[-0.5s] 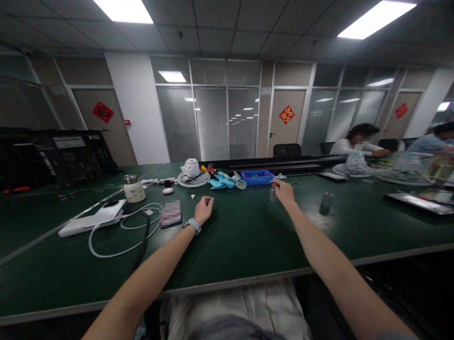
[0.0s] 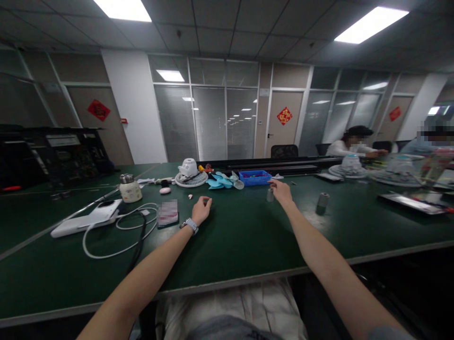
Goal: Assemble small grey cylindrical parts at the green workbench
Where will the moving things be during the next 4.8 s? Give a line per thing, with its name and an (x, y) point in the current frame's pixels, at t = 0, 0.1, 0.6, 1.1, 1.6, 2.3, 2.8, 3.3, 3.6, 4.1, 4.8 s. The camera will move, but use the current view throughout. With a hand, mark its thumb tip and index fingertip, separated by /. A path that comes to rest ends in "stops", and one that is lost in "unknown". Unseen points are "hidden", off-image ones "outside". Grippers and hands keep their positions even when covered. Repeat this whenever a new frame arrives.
small grey metal cylinder: (270, 195) (270, 195) (270, 195) (271, 195) (226, 204) (229, 201) (272, 194) stops
left hand: (210, 199)/(209, 200) (211, 199)/(209, 200) (211, 201)/(209, 200) (212, 201)/(209, 200) (222, 199)/(220, 196) (218, 208)/(216, 207) (205, 200)/(206, 197) (205, 202)/(206, 198) (206, 202)/(207, 199) stops
right hand: (274, 187)/(268, 182) (273, 188)/(268, 182) (273, 189)/(266, 183) (267, 196)/(272, 193) (224, 209)/(226, 201) (228, 203)/(231, 196) (269, 196)/(277, 189) (219, 211)/(214, 210) (260, 187)/(255, 184) (275, 188)/(270, 185) (265, 195)/(270, 193)

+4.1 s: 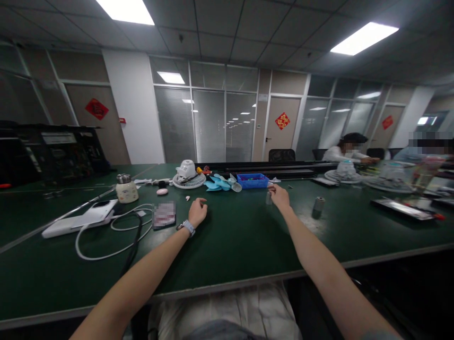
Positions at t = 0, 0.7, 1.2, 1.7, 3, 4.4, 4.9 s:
small grey metal cylinder: (269, 198) (269, 197) (224, 206) (222, 206) (275, 198) (274, 197) (249, 197)
left hand: (205, 205)/(205, 201) (207, 205)/(207, 201) (223, 201)/(222, 200) (216, 208)/(215, 208) (203, 208)/(207, 200) (209, 208)/(209, 203) (216, 204)/(214, 200)
right hand: (272, 192)/(268, 188) (263, 198)/(268, 196) (219, 210)/(219, 204) (219, 209)/(221, 202) (229, 206)/(222, 205) (271, 195)/(273, 188) (247, 198)/(250, 193)

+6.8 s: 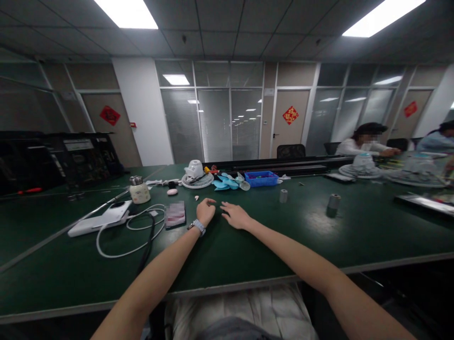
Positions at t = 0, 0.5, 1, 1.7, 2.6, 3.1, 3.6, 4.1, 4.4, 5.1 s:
small grey metal cylinder: (283, 195) (283, 195) (283, 195) (280, 194) (231, 205) (229, 204) (278, 195) stops
left hand: (211, 208)/(214, 202) (215, 207)/(217, 207) (216, 208)/(217, 208) (216, 206)/(219, 206) (230, 200)/(232, 202) (223, 193)/(223, 193) (221, 203)/(222, 202) (211, 207)/(214, 200) stops
right hand: (225, 213)/(220, 207) (265, 189)/(260, 185) (286, 189)/(281, 185) (273, 194)/(279, 192) (226, 209)/(229, 205) (224, 210)/(228, 204) (274, 194)/(280, 193) (225, 211)/(222, 205) (245, 198)/(240, 196) (279, 189)/(275, 186)

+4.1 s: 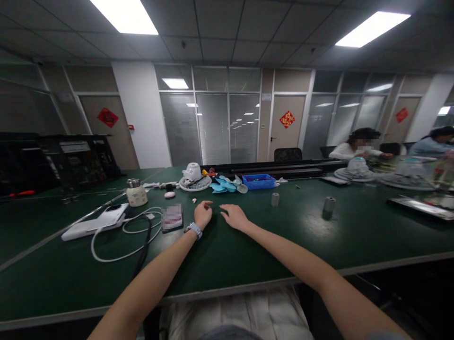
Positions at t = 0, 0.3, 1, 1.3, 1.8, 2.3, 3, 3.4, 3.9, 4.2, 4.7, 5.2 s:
small grey metal cylinder: (275, 199) (275, 199) (275, 199) (275, 198) (229, 206) (228, 209) (227, 207) (276, 196) (276, 199) stops
tiny dark pin: hidden hidden hidden hidden hidden hidden hidden hidden (221, 214) (220, 213) (278, 189) hidden
left hand: (209, 209)/(211, 203) (209, 210)/(212, 204) (211, 210)/(213, 205) (211, 211)/(214, 206) (226, 204)/(223, 201) (227, 203)/(227, 203) (222, 197)/(222, 198) (223, 210)/(222, 210) (211, 202)/(211, 202) (212, 204)/(213, 204) stops
right hand: (222, 213)/(219, 208) (242, 200)/(237, 199) (276, 192)/(272, 188) (271, 199)/(275, 193) (227, 212)/(225, 204) (223, 214)/(225, 206) (223, 212)/(227, 205) (272, 196)/(279, 193) (241, 203)/(239, 195) (222, 215)/(217, 214) (282, 190)/(278, 182) (278, 192)/(275, 187)

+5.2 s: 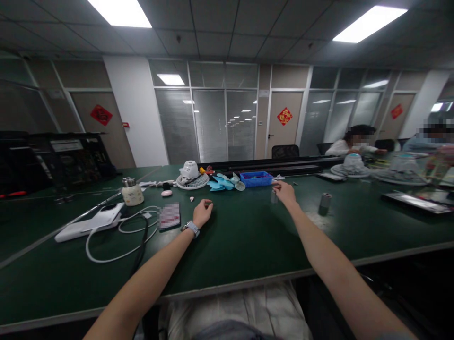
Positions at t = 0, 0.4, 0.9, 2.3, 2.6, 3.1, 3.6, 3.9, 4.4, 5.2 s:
small grey metal cylinder: (274, 196) (274, 196) (252, 195) (274, 192) (275, 193) (277, 195) (277, 195) (277, 195) (277, 195) (227, 205)
left hand: (212, 204)/(210, 202) (211, 204)/(210, 202) (215, 202)/(214, 202) (212, 202)/(210, 199) (209, 202)/(208, 199) (210, 203)/(209, 200) (211, 204)/(210, 201) (211, 204)/(211, 201) (212, 205)/(210, 202) (226, 200)/(225, 200)
right hand: (276, 189)/(272, 184) (275, 191)/(273, 187) (249, 197)/(252, 192) (271, 192)/(277, 190) (270, 193)/(279, 185) (222, 216)/(214, 214) (279, 187)/(274, 183) (280, 189)/(275, 185) (273, 193)/(279, 185) (222, 210)/(226, 204)

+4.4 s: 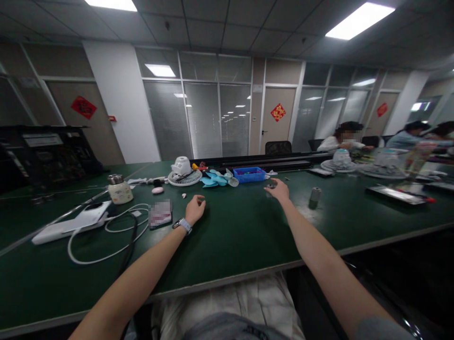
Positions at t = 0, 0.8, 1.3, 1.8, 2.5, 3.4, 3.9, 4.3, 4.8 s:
small grey metal cylinder: (270, 190) (220, 201) (221, 201) (219, 200) (268, 189) stops
left hand: (204, 201)/(203, 198) (219, 196)/(218, 197) (219, 196)/(219, 195) (211, 196)/(211, 196) (199, 196)/(199, 195) (202, 201)/(201, 197) stops
right hand: (265, 189)/(271, 180) (215, 206)/(219, 200) (216, 206)/(219, 201) (214, 206)/(218, 201) (265, 191)/(272, 186) (268, 180)/(264, 174) (270, 182)/(266, 179) (269, 184)/(266, 182) (265, 191)/(270, 190)

